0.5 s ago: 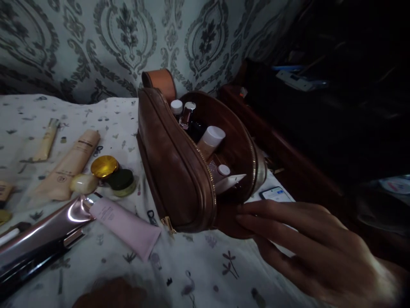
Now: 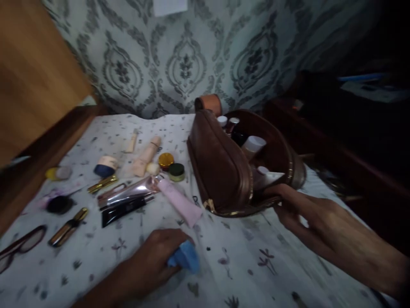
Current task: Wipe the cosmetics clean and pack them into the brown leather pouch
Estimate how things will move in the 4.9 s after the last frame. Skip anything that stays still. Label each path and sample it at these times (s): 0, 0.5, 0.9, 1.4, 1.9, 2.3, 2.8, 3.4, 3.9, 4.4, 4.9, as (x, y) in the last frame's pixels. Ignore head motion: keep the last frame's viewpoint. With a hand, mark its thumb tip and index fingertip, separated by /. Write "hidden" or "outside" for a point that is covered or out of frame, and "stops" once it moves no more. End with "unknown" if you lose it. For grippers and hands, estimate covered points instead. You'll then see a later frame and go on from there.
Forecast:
blue wiping cloth: (184, 256) (158, 215) (132, 205) (123, 210) (100, 201) (149, 231) (141, 238) (154, 238) (152, 224) (151, 223) (167, 237)
pink lip gloss with shiny cap: hidden hidden hidden hidden (112, 190) (169, 222) (164, 235) (185, 226) (171, 221) (169, 229) (176, 215)
pale pink squeeze tube: (179, 201) (179, 201) (179, 201) (166, 206) (158, 243) stops
left hand: (183, 260)/(191, 254) (158, 222)/(159, 221) (123, 214)/(130, 196) (115, 218)/(125, 200) (108, 198)/(111, 192) (157, 226)/(151, 203) (156, 238)/(147, 213) (155, 239)/(159, 217) (153, 220)/(161, 209) (151, 221)/(160, 212) (162, 238)/(179, 233)

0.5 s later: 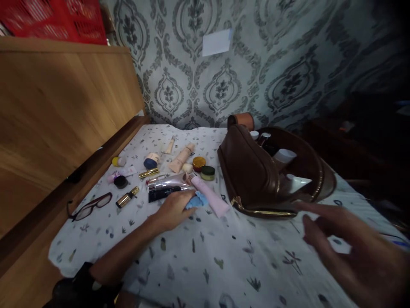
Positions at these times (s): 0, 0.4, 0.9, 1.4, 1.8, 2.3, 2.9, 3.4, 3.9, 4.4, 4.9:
blue wiping cloth: (195, 201) (173, 192) (170, 192) (155, 181) (192, 207) (186, 209) (194, 213) (196, 200) (194, 201) (204, 215) (196, 202)
pink lip gloss with shiny cap: hidden hidden hidden (164, 176) (208, 203) (205, 210) (221, 208) (210, 201) (209, 206) (215, 198) (210, 204)
left hand: (195, 206)/(196, 205) (166, 196)/(172, 185) (163, 196)/(172, 184) (161, 180)/(161, 178) (199, 203)/(194, 188) (198, 210)/(191, 194) (197, 213)/(198, 200) (197, 197)/(204, 191) (194, 200)/(202, 194) (200, 216)/(214, 215) (194, 202)/(198, 195)

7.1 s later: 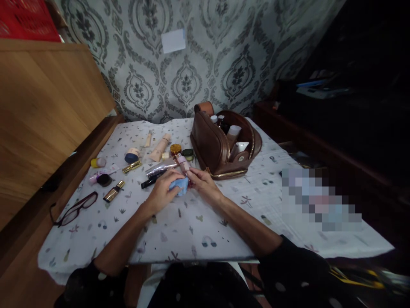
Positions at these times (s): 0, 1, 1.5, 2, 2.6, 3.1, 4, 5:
blue wiping cloth: (180, 185) (168, 174) (174, 179) (176, 186) (239, 187) (237, 186) stops
pink lip gloss with shiny cap: (188, 174) (183, 179) (189, 171) (189, 173) (262, 134) (250, 146) (246, 151) hidden
left hand: (179, 184)/(186, 180) (171, 172)/(171, 167) (177, 172)/(177, 171) (181, 177)/(182, 180) (241, 182)/(238, 155) (232, 190)/(243, 171) (229, 190)/(241, 170) (226, 189)/(240, 170)
right hand: (186, 173)/(184, 178) (184, 177)/(181, 177) (190, 169)/(193, 162) (189, 173)/(192, 157) (260, 136)/(276, 120) (249, 150)/(245, 137) (250, 154)/(244, 160) unknown

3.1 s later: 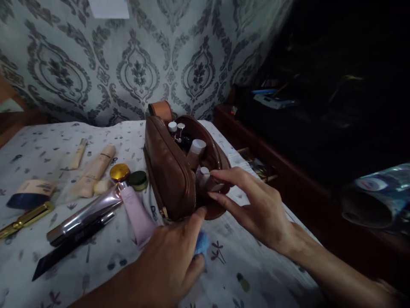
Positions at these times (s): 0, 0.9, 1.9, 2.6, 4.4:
blue wiping cloth: (201, 244) (199, 245) (198, 243) (197, 241) (206, 254)
pink lip gloss with shiny cap: (217, 184) (211, 184) hidden (205, 197) hidden
left hand: (195, 252)/(208, 212) (190, 252)/(206, 210) (187, 248)/(204, 209) (186, 245)/(203, 207) (199, 230)/(202, 189)
right hand: (215, 192)/(209, 174) (216, 195)/(209, 201) unknown

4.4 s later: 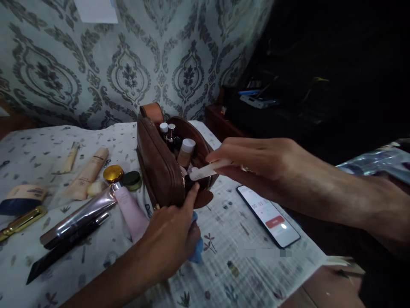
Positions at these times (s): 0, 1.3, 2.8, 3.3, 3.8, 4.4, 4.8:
blue wiping cloth: (197, 244) (191, 237) (193, 243) (193, 239) (193, 239) (166, 192) (176, 161)
white cosmetic tube: (208, 170) (192, 169) (201, 167) (195, 163) (190, 161) (192, 160) (193, 159)
left hand: (190, 223)/(192, 185) (176, 240)/(192, 201) (175, 245)/(193, 207) (178, 242)/(190, 205) (177, 243)/(191, 205) (167, 175)/(176, 166) (186, 163)/(185, 160)
right hand: (218, 169)/(209, 173) (200, 177)/(192, 182) (193, 203)/(194, 198) (178, 192)/(177, 194) (175, 194)/(179, 193) (189, 190)/(192, 194) (193, 191)/(193, 195)

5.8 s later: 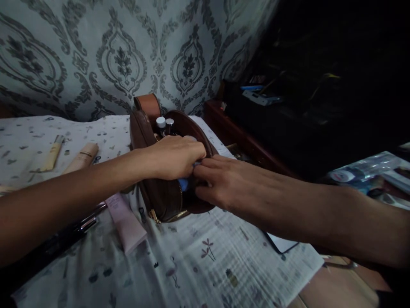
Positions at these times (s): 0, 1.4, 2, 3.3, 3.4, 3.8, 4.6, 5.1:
blue wiping cloth: (183, 183) (182, 185) (180, 182) (191, 163) (176, 179) (125, 268) (58, 261) (25, 257)
pale pink squeeze tube: (127, 222) (127, 222) (127, 222) (127, 222) (127, 222) (127, 222) (127, 222) (107, 213)
left hand: (192, 166)/(194, 168) (192, 182)/(188, 171) (189, 179)/(188, 166) (205, 145)/(200, 144) (196, 155)/(191, 156) (126, 256)/(149, 248) (105, 290)/(110, 276) (29, 254)/(47, 228)
right hand: (203, 195)/(205, 206) (213, 195)/(202, 198) (216, 190)/(193, 187) (224, 200)/(197, 197) (224, 211)/(198, 207) (225, 218)/(192, 207) (158, 284)/(134, 277) (113, 245)/(104, 233)

